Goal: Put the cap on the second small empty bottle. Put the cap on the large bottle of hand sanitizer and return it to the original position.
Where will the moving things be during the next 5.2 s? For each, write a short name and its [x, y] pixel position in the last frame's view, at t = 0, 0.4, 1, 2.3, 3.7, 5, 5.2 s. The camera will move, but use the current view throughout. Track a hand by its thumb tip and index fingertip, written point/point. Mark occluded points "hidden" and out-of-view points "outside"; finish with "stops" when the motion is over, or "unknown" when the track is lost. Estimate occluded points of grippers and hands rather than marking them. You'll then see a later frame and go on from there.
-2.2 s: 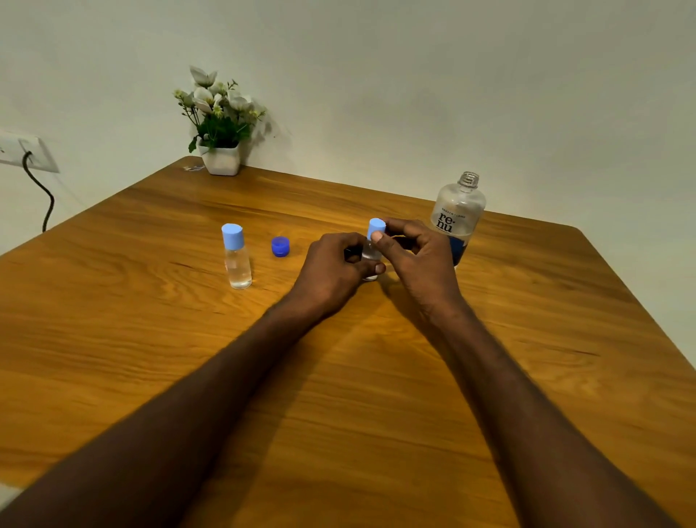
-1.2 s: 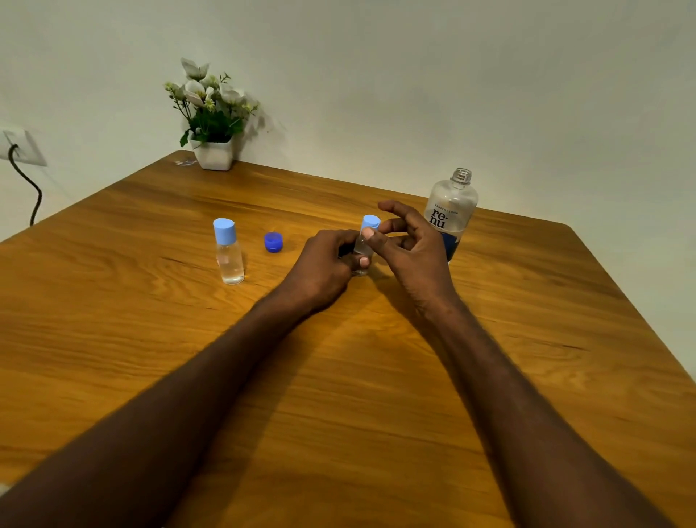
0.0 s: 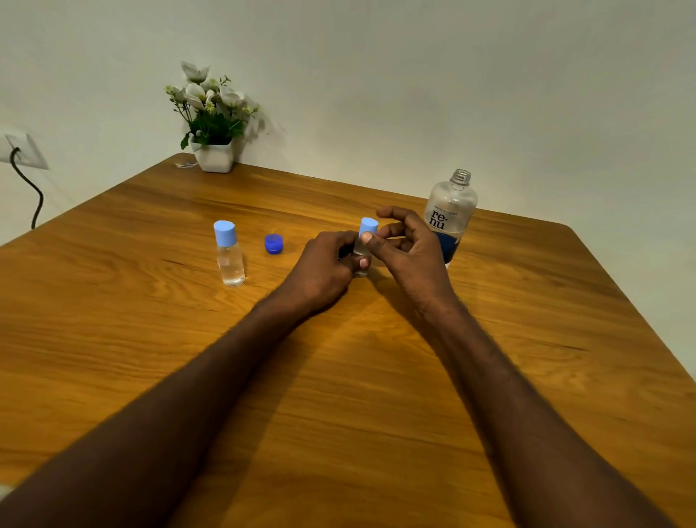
dark blue bottle cap: [274, 244] [274, 244] [274, 244] [274, 244] [541, 177] [469, 177] [468, 175]
left hand: [363, 257]/[373, 246] [362, 258]/[373, 247] [366, 262]/[376, 251] [353, 269]/[346, 238] [462, 247]/[462, 196] [468, 241]/[441, 202] [469, 242]/[441, 203]
right hand: [367, 232]/[377, 212] [368, 233]/[378, 218] [368, 234]/[367, 217] [367, 228]/[391, 193] [538, 180]/[552, 170] [485, 179]/[486, 159] [480, 180]/[482, 160]

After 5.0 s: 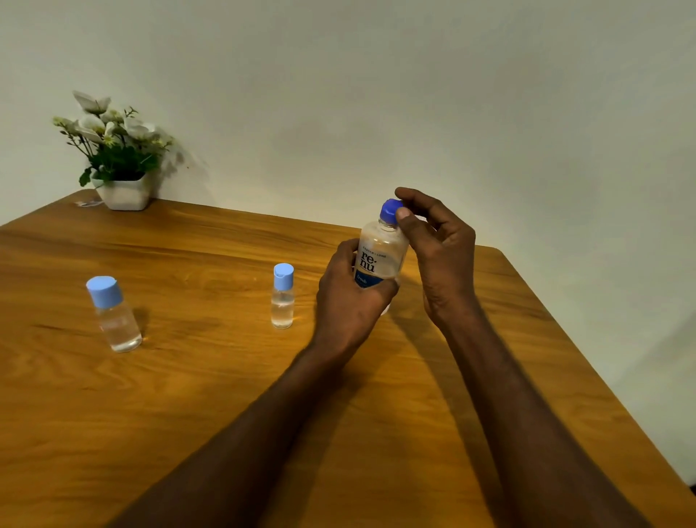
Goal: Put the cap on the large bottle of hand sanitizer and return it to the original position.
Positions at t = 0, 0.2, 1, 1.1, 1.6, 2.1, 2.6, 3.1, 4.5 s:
dark blue bottle cap: [391, 211] [390, 210] [392, 210] [392, 210] [393, 210] [391, 211] [393, 211] [393, 210] [244, 26]
large clear bottle with blue label: [378, 259] [378, 259] [379, 261] [379, 260] [380, 259] [378, 261] [378, 260] [381, 260] [241, 126]
left hand: [397, 278]/[368, 237] [398, 278]/[368, 239] [396, 279]/[370, 240] [396, 279]/[369, 241] [396, 279]/[370, 239] [397, 280]/[371, 240] [398, 281]/[372, 239] [398, 282]/[373, 242] [119, 200]/[127, 184]
right hand: [406, 214]/[405, 194] [401, 215]/[402, 194] [396, 222]/[402, 204] [399, 221]/[401, 202] [394, 220]/[399, 202] [395, 218]/[395, 196] [387, 218]/[394, 197] [382, 232]/[414, 198] [209, 124]/[256, 99]

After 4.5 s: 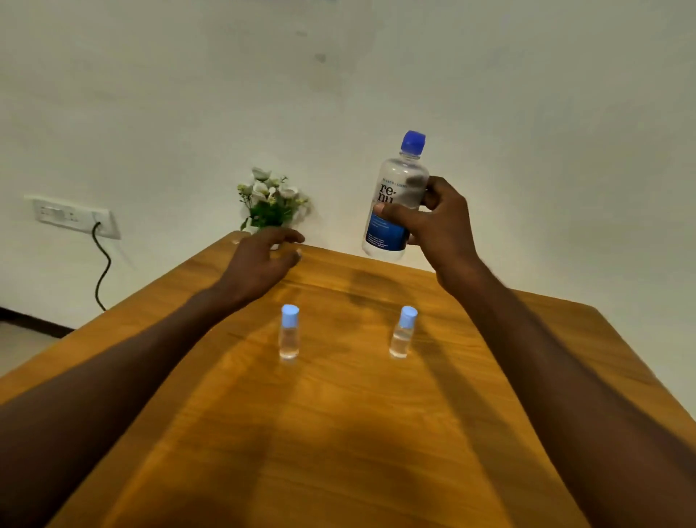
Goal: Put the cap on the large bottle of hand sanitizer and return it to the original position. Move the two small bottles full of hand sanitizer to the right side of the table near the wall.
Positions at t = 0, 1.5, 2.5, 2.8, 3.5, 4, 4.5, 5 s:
small clear bottle with light blue cap: [289, 332] [289, 332] [292, 333] [341, 331] [607, 349] [559, 292] [556, 284] [554, 281]
dark blue bottle cap: [413, 143] [320, 192] stops
large clear bottle with blue label: [396, 205] [317, 226] stops
left hand: [299, 250]/[302, 239] [286, 275]/[276, 259] [278, 328]/[270, 302] [282, 346]/[285, 324] [520, 344]/[524, 341] [516, 310]/[506, 297] stops
right hand: [381, 206]/[407, 185] [307, 231]/[334, 216] [274, 345]/[300, 308] [325, 338]/[340, 318] [587, 348]/[607, 341] [542, 297]/[565, 295] [549, 293]/[559, 296] [543, 289]/[556, 297]

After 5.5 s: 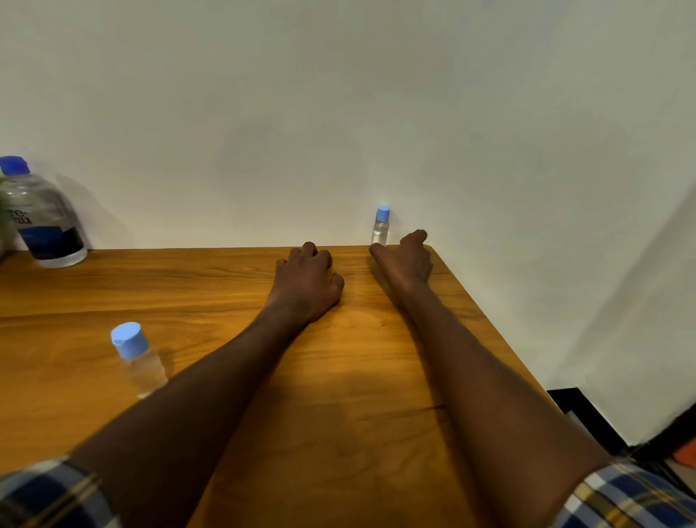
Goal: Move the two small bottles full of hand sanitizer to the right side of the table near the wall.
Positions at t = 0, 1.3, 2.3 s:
small clear bottle with light blue cap: [140, 360] [197, 336] [393, 230]
left hand: [338, 272]/[329, 264] [123, 389]/[129, 358] [315, 267]/[306, 253]
right hand: [371, 246]/[406, 238] [169, 354]/[208, 321] [393, 238]/[402, 232]

